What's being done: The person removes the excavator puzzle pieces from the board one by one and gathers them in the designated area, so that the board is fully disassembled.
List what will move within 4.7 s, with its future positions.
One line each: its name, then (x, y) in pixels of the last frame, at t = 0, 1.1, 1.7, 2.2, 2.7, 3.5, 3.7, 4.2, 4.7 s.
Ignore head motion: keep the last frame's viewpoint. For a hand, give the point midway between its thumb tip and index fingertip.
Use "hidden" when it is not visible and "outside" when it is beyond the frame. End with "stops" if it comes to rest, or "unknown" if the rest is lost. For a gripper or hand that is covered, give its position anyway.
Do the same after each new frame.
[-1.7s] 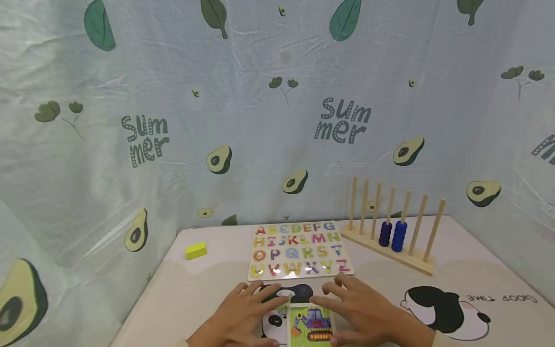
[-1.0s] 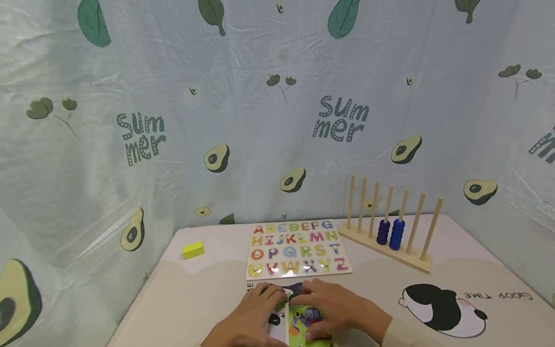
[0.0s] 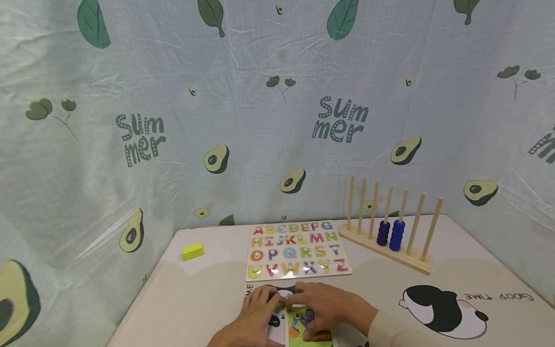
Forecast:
green corner puzzle piece with excavator arm: (295, 312) (301, 294) (326, 289) (341, 296) stops
right hand: (288, 323) (296, 290) (319, 281) (336, 289) (337, 293) (315, 299) (307, 306) (295, 318) (295, 321)

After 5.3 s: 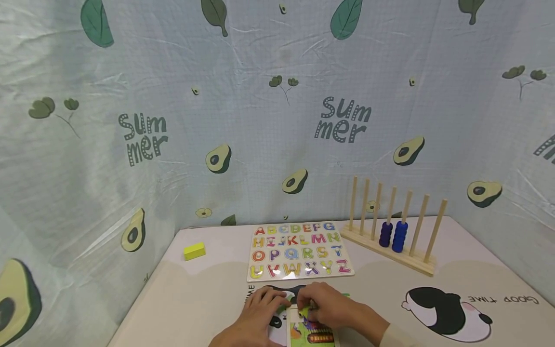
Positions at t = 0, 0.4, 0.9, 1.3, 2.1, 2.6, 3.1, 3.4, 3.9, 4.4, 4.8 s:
green puzzle piece with blue cab window: (306, 311) (308, 309) (322, 298) (344, 292) (361, 298) (360, 299) hidden hidden hidden hidden hidden
right hand: (298, 315) (300, 309) (317, 297) (340, 289) (356, 296) (356, 297) (346, 297) (329, 305) (314, 318) stops

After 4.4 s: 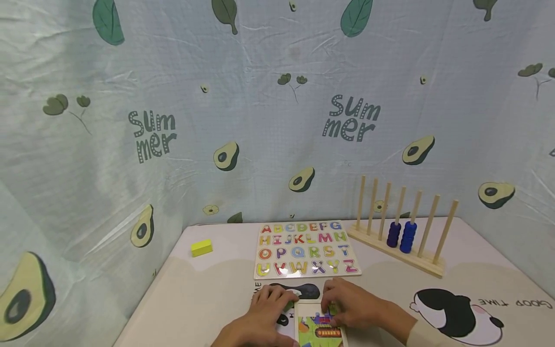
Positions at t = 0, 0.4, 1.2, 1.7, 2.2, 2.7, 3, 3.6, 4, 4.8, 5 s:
green corner puzzle piece with blue cab edge: (333, 308) (333, 307) (350, 297) (377, 294) (389, 300) stops
right hand: (321, 319) (321, 316) (336, 290) (363, 286) (379, 292) (380, 295) (376, 292) (345, 304) (319, 314) (302, 328) (303, 328)

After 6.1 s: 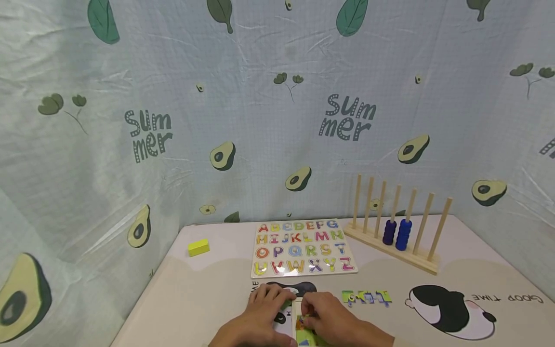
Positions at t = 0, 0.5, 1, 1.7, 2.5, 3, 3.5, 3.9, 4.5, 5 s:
green puzzle piece with orange bucket: (303, 321) (314, 314) (343, 316) (352, 313) hidden hidden hidden hidden hidden hidden
blue and orange center puzzle piece: (316, 320) (316, 320) (316, 320) (316, 320) (316, 320) (316, 320) (316, 318) (317, 317) (319, 313) (339, 312)
right hand: (298, 318) (312, 309) (339, 306) (347, 307) (325, 310) (311, 321) (310, 320) (310, 320) (311, 308) (330, 302)

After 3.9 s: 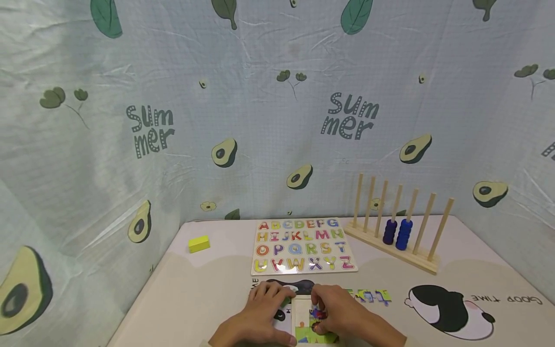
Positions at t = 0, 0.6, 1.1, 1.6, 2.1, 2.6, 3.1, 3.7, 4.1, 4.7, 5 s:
blue and orange center puzzle piece: (317, 315) (318, 311) (338, 310) (365, 309) (371, 312) (371, 313) hidden hidden hidden hidden hidden
purple and red puzzle piece: (329, 318) (329, 318) (329, 318) (329, 318) (329, 318) (329, 318) (329, 318) (329, 318) (327, 316) (329, 316) (330, 306)
right hand: (309, 318) (311, 305) (330, 300) (356, 301) (364, 303) (364, 305) (347, 307) (319, 319) (321, 322) (321, 321) (324, 308)

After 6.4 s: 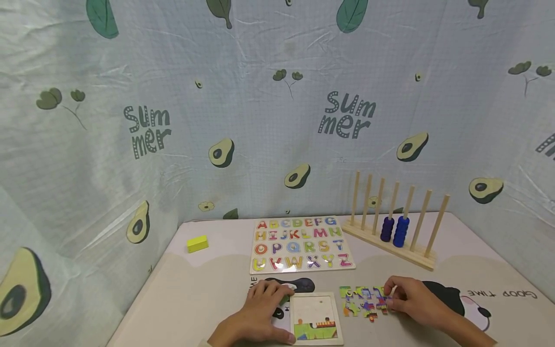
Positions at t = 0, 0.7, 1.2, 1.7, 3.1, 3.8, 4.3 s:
right hand: (382, 300) (382, 305) (367, 302) (334, 302) (295, 329) (295, 330) (297, 321)

